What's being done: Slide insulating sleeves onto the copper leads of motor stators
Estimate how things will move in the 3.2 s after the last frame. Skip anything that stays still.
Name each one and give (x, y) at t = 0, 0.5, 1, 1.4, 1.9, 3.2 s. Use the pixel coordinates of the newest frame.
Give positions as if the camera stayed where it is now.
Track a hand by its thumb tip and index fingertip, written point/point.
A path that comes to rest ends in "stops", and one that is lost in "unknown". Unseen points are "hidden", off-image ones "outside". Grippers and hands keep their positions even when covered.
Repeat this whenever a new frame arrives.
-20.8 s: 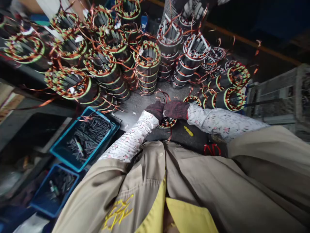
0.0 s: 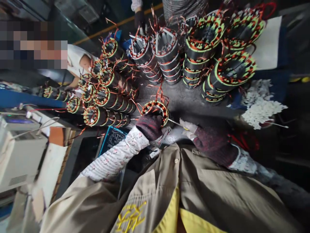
right hand: (192, 136)/(189, 133) (184, 127)/(183, 125) (191, 137)/(188, 134) (190, 139)/(187, 137) (186, 132)/(183, 126) (180, 132)/(176, 127)

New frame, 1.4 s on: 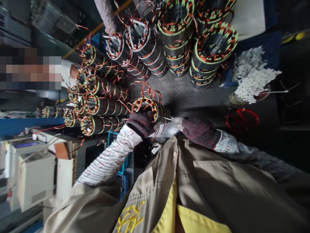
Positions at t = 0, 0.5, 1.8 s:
left hand: (159, 124)/(152, 116) (160, 117)/(151, 114) (160, 117)/(151, 113)
right hand: (184, 129)/(182, 127) (180, 122)/(177, 117) (176, 123)/(171, 120)

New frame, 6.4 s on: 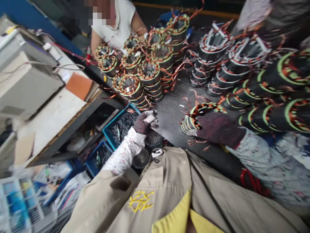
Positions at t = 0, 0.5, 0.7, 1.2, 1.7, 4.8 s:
thin black insulating sleeve: (154, 115) (177, 114) (180, 113) (184, 114) (183, 114) (189, 113)
left hand: (155, 115)/(153, 114) (180, 117)/(175, 113) (180, 116)/(177, 111) (185, 115)/(183, 110) (180, 113)/(175, 110) (182, 123)/(182, 121)

